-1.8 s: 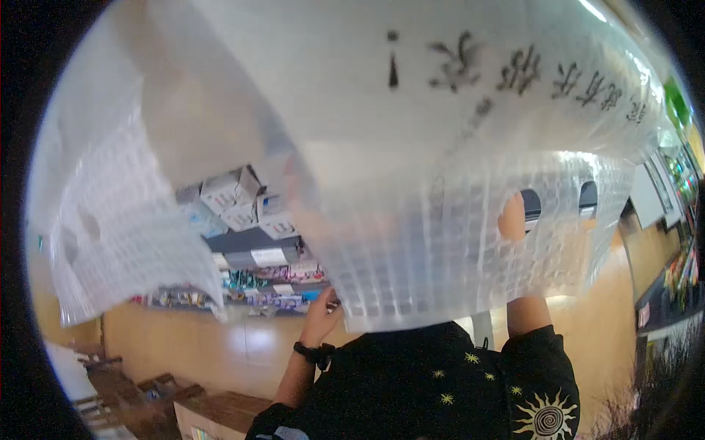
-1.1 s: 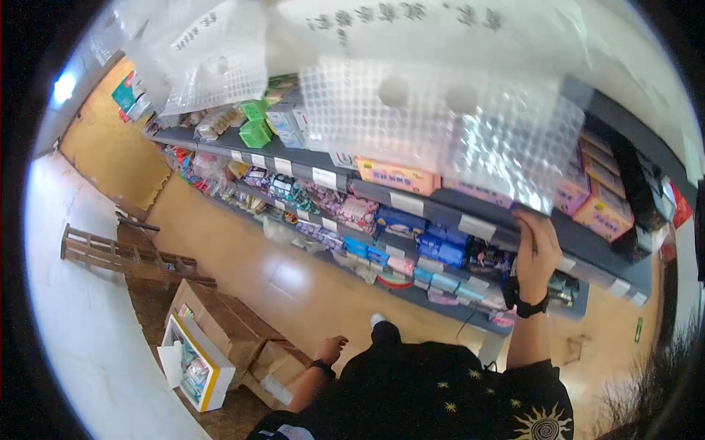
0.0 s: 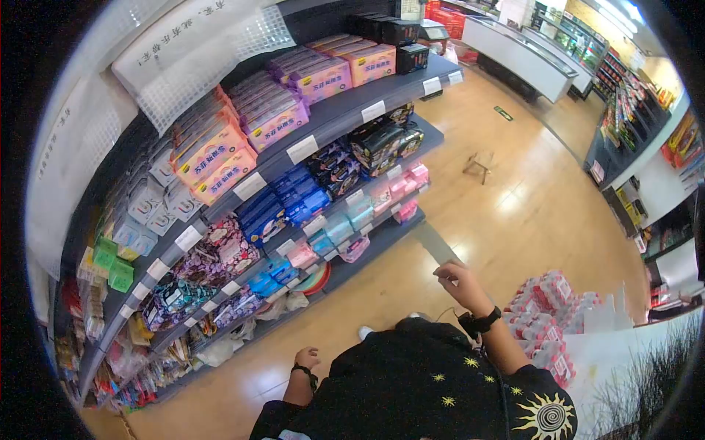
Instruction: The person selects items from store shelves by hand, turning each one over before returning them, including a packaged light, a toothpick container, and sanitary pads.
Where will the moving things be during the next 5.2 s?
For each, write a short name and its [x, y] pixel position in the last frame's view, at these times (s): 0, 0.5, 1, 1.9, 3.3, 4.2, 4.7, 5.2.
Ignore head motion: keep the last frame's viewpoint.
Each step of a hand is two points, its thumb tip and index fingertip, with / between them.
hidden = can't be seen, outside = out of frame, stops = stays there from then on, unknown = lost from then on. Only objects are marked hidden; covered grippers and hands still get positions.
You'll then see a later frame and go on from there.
left hand: [320, 359]/[316, 351] [328, 375]/[326, 367] [320, 415]/[315, 409] [263, 433]/[259, 431] outside outside outside outside
right hand: [441, 278]/[437, 273] [413, 304]/[409, 301] [321, 339]/[316, 337] [171, 366]/[168, 364] [132, 406]/[132, 405] [119, 424]/[120, 423] [106, 419]/[106, 418] [104, 409]/[103, 409]

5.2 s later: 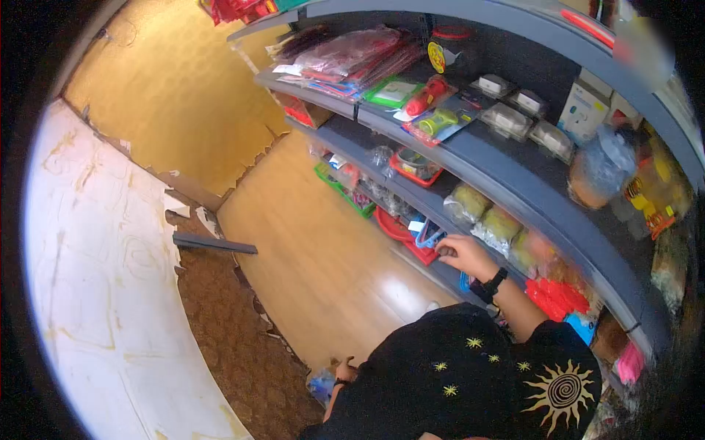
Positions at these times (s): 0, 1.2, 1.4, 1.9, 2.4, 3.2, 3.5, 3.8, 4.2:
white LED night light in blister pack: [529, 102] [529, 102] [529, 102] [526, 96] [531, 96] [534, 68] [487, 70] [418, 155] [406, 214]
left hand: [359, 366]/[353, 356] [334, 246]/[336, 246] [332, 254]/[334, 251] [325, 259]/[327, 261] [315, 257]/[317, 260] [312, 237]/[317, 238] [317, 192]/[323, 194] [334, 178]/[345, 176] [369, 214]/[377, 213]
right hand: [444, 255]/[440, 247] [521, 120]/[532, 113] [507, 92]/[522, 85] [495, 80]/[522, 82] [504, 79]/[531, 78] [504, 62]/[538, 58] [448, 85]/[484, 62] [378, 171]/[407, 149] [377, 239]/[400, 228]

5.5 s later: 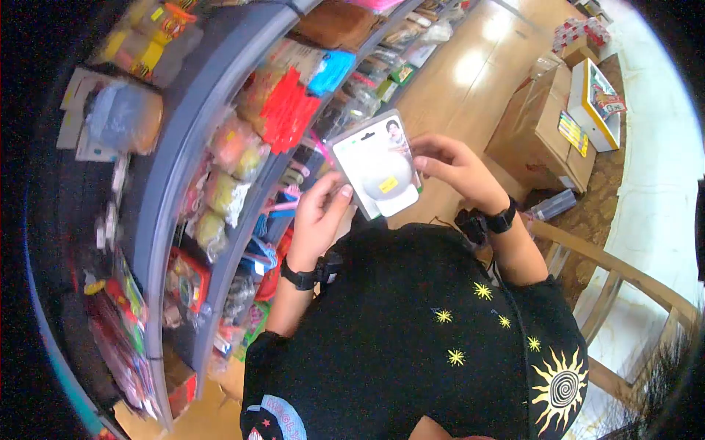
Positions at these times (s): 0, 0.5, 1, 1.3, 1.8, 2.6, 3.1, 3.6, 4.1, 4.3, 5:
white LED night light in blister pack: [376, 166] [442, 105] [529, 73] [529, 56] [527, 59] [520, 16] outside outside outside outside outside
left hand: [347, 190]/[351, 181] [416, 84]/[416, 86] [508, 57]/[505, 59] [511, 46]/[507, 48] [507, 53]/[504, 53] [502, 12]/[496, 3] outside outside outside outside outside
right hand: [415, 160]/[404, 149] [638, 193]/[648, 124] [656, 152]/[661, 116] [601, 56]/[599, 49] [549, 75]/[543, 74] [543, 30]/[539, 32] outside outside outside outside outside

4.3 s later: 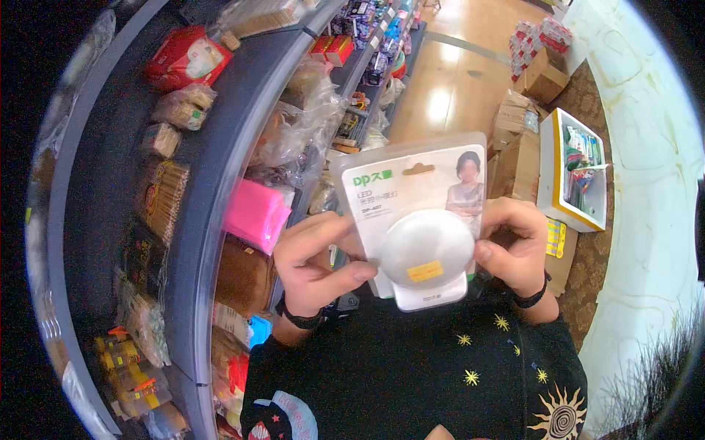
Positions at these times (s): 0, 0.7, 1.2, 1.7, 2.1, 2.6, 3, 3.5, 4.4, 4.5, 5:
white LED night light in blister pack: [416, 223] [452, 206] [476, 214] [502, 216] [502, 218] [468, 212] [475, 197] [494, 207] stops
left hand: [374, 270]/[360, 210] [414, 253]/[402, 193] [441, 256]/[424, 204] [470, 252]/[449, 204] [481, 259]/[460, 208] [446, 249]/[418, 210] [479, 238]/[487, 208] [499, 282]/[470, 173] [498, 284]/[465, 163] [498, 284]/[464, 163] [489, 296]/[450, 166]
right hand: [468, 249]/[472, 232] [500, 229]/[497, 216] [525, 240]/[521, 226] [545, 241]/[539, 231] [537, 232]/[528, 225] [508, 222]/[496, 208] [497, 245]/[465, 172] [539, 204]/[457, 201] [543, 215]/[456, 200] stops

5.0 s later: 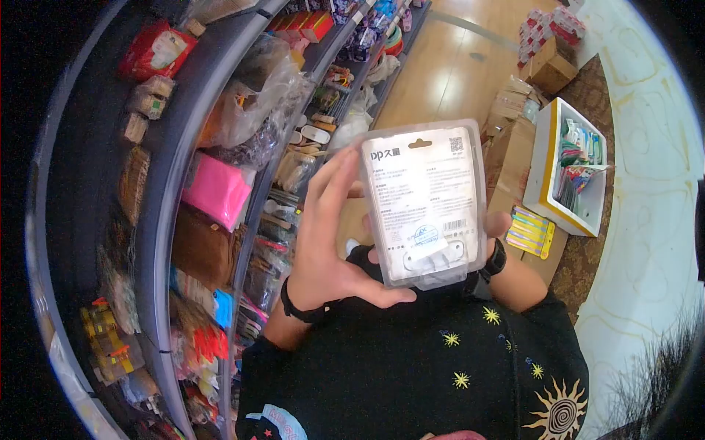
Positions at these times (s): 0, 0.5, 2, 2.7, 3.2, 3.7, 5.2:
white LED night light in blister pack: [425, 202] [422, 207] [394, 205] [287, 210] [268, 282] [264, 363] [199, 435]
left hand: [405, 304]/[343, 146] [409, 297]/[350, 153] [376, 293]/[309, 162] [280, 265]/[223, 200] [287, 300]/[231, 282] [288, 374]/[246, 368] outside
right hand: [499, 217]/[397, 188] [502, 220]/[394, 190] [460, 207]/[377, 197] [283, 241]/[281, 197] [296, 311]/[246, 276] [295, 384]/[247, 369] outside/[189, 435]

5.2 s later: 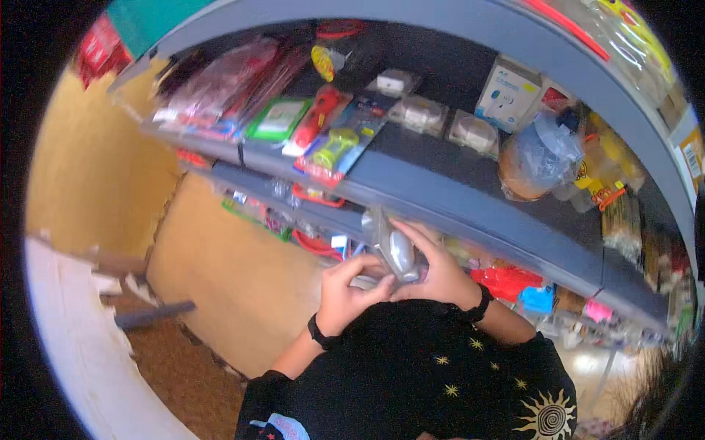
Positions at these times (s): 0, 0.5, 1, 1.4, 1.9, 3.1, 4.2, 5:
white LED night light in blister pack: [391, 246] [373, 165] [435, 76] [455, 82] [429, 85] [450, 96] [450, 96] hidden
left hand: [391, 278]/[383, 264] [323, 184]/[331, 158] [261, 201]/[268, 200] [245, 224]/[249, 223] [259, 234]/[261, 229] [305, 269]/[306, 268] [352, 326]/[360, 322] [454, 332]/[458, 328]
right hand: [392, 301]/[395, 220] [357, 216]/[386, 140] [419, 86]/[444, 48] [431, 89]/[453, 78] [406, 90]/[434, 91] [405, 260]/[402, 250] [421, 421]/[421, 418] outside

